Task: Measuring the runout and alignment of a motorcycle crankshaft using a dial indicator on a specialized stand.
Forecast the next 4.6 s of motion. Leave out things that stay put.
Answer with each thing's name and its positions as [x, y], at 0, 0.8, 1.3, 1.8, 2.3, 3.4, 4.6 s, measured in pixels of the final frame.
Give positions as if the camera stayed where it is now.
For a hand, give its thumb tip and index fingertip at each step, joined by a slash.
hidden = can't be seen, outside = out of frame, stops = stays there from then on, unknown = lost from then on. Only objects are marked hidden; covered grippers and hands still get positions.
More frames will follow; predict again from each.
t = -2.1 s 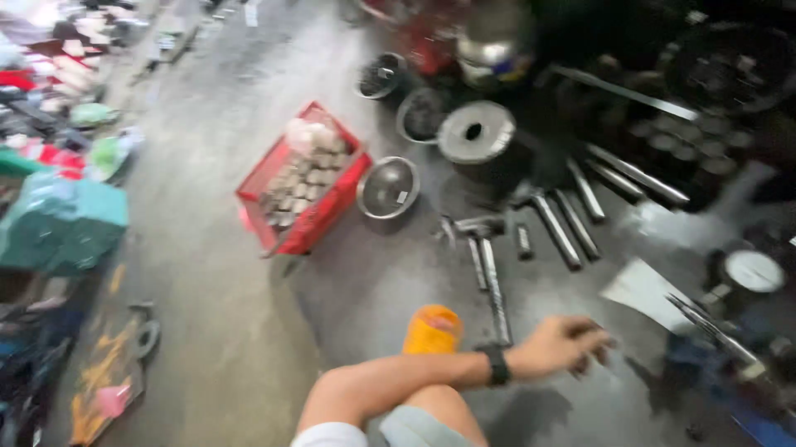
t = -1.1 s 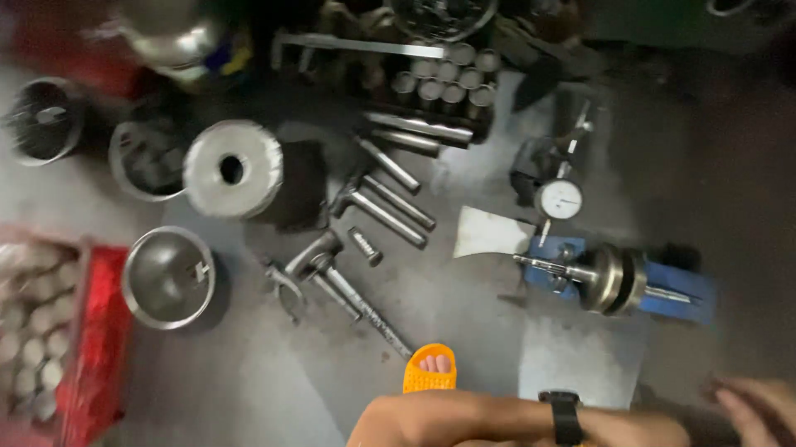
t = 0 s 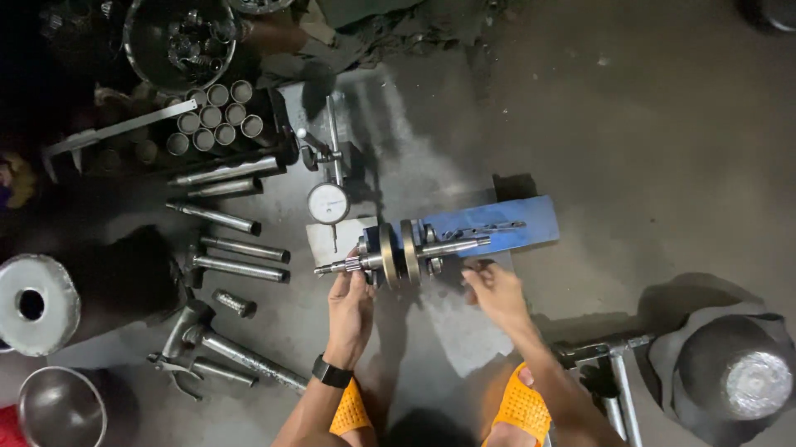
right hand: [468, 273]/[471, 273] [508, 225]/[515, 228] [495, 235]/[516, 217] [483, 244]/[487, 229] [441, 263]/[435, 222] [430, 262]/[422, 228] [496, 200]/[483, 204]

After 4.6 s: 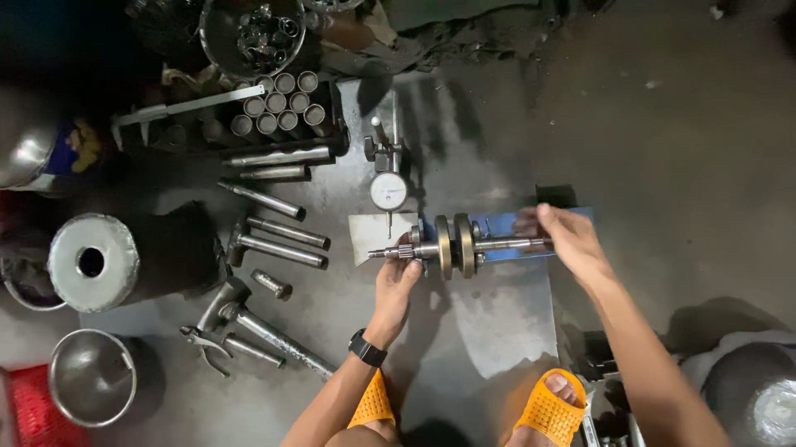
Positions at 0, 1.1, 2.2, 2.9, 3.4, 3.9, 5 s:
left hand: [418, 263]/[408, 235] [426, 262]/[424, 244] [426, 264]/[421, 245] [428, 266]/[420, 243] [428, 266]/[424, 249] [427, 269]/[421, 246] [424, 280]/[417, 242]
right hand: [545, 203]/[529, 208] [520, 238]/[510, 236] [514, 252]/[512, 239] [519, 262]/[510, 222] [507, 265]/[505, 253] [498, 253]/[505, 236] [549, 213]/[547, 210]

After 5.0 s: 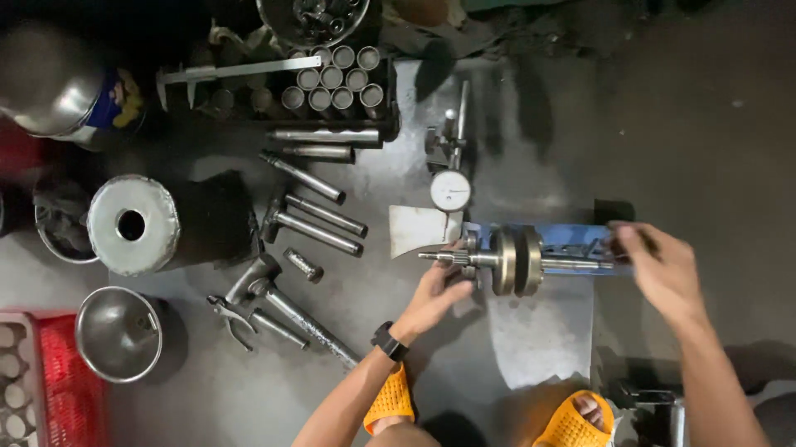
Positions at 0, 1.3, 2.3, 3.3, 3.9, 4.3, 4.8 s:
steel motorcycle crankshaft: [516, 261] [532, 277] [533, 283] [527, 288] stops
dial indicator with magnetic base: [450, 190] [459, 200] [458, 208] [454, 208] [453, 210] [452, 210] [452, 201]
left hand: [469, 287]/[462, 244] [434, 179]/[435, 124] [441, 183]/[436, 132] [436, 182]/[435, 131] [441, 185]/[435, 134] [441, 187]/[436, 135] [444, 204]/[423, 150]
right hand: [619, 233]/[614, 227] [634, 255]/[620, 259] [606, 285]/[601, 288] [601, 295]/[599, 290] [608, 285]/[601, 292] [614, 275]/[595, 278] [601, 292]/[596, 286]

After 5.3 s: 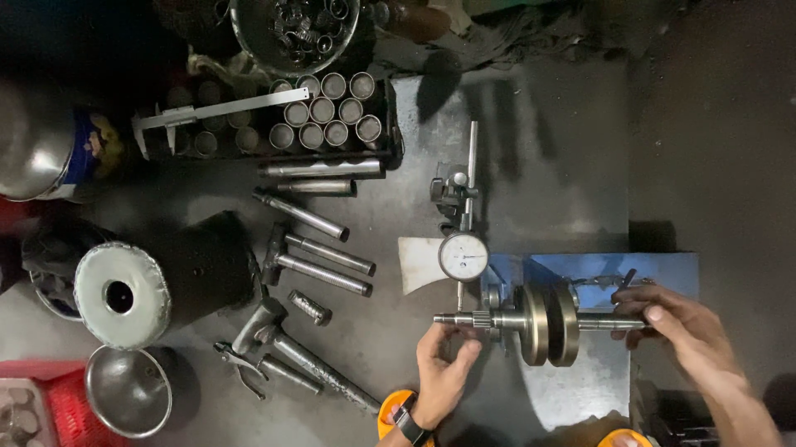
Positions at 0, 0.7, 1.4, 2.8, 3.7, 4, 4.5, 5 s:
steel motorcycle crankshaft: [549, 322] outside outside [642, 396] [541, 318] [534, 317] stops
left hand: [475, 340]/[472, 328] [511, 365]/[562, 350] outside [540, 397]/[542, 365] [468, 318]/[473, 313] [493, 351]/[467, 292] [500, 359]/[473, 291] [496, 359]/[471, 293]
right hand: [645, 306]/[624, 299] [609, 361]/[590, 349] outside [697, 430]/[698, 367] [599, 336]/[597, 314] [603, 326]/[602, 293] [615, 319]/[615, 331] [609, 337]/[605, 314]

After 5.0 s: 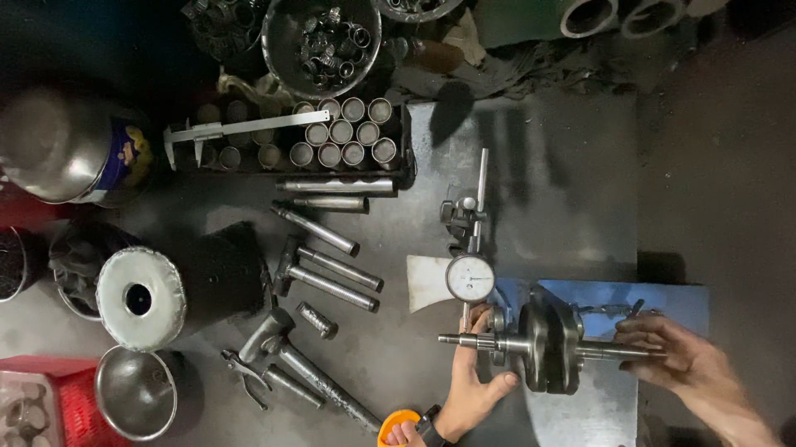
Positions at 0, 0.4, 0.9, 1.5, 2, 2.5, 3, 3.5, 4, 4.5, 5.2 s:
steel motorcycle crankshaft: [550, 345] [551, 350] [549, 350] [549, 350] [550, 353] [549, 352] [550, 353] [549, 355] [551, 357] [547, 327] [559, 339]
dial indicator with magnetic base: [470, 278] [470, 278] [470, 278] [470, 278] [470, 278] [470, 278] [470, 278] [470, 278] [470, 278] [470, 278] [481, 252]
left hand: [515, 380]/[488, 312] [514, 382]/[488, 313] [514, 382]/[485, 314] [515, 381]/[487, 314] [514, 383]/[485, 315] [515, 384]/[487, 315] [515, 386]/[488, 316] [516, 388]/[488, 316] [514, 387]/[488, 317] [513, 365]/[487, 306] [459, 239]/[456, 227]
right hand: [630, 365]/[625, 341] [632, 343]/[631, 364] [628, 371]/[626, 350] [628, 371]/[625, 351] [630, 366]/[630, 352] [644, 352]/[647, 356] [638, 363]/[625, 350] [630, 375]/[628, 354] [630, 373]/[629, 358] [653, 328]/[630, 314] [659, 360]/[668, 328]

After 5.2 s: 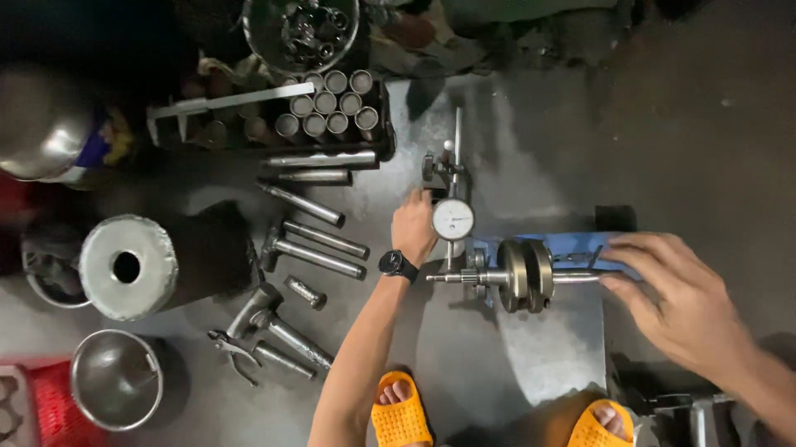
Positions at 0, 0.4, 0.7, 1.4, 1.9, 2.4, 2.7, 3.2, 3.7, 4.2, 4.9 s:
steel motorcycle crankshaft: [525, 276] [527, 280] [524, 282] [521, 281] [520, 282] [522, 282] [526, 280] [526, 280] [525, 290] stops
left hand: [432, 211]/[428, 199] [428, 193]/[423, 193] [450, 183]/[463, 191] [462, 175]/[467, 193] [465, 184]/[473, 186] [464, 185]/[473, 187] [413, 193]/[447, 195] [432, 199]/[440, 198] [430, 207]/[413, 161] [437, 206]/[425, 160] [439, 203]/[426, 161]
right hand: [608, 278]/[613, 251] [509, 319]/[502, 230] [516, 323]/[498, 232] [511, 324]/[499, 232] [511, 326]/[500, 233] [512, 326]/[499, 234] [520, 328]/[513, 227] [644, 270]/[646, 244] [623, 275]/[611, 276] [613, 277]/[602, 278] [595, 283]/[589, 293]

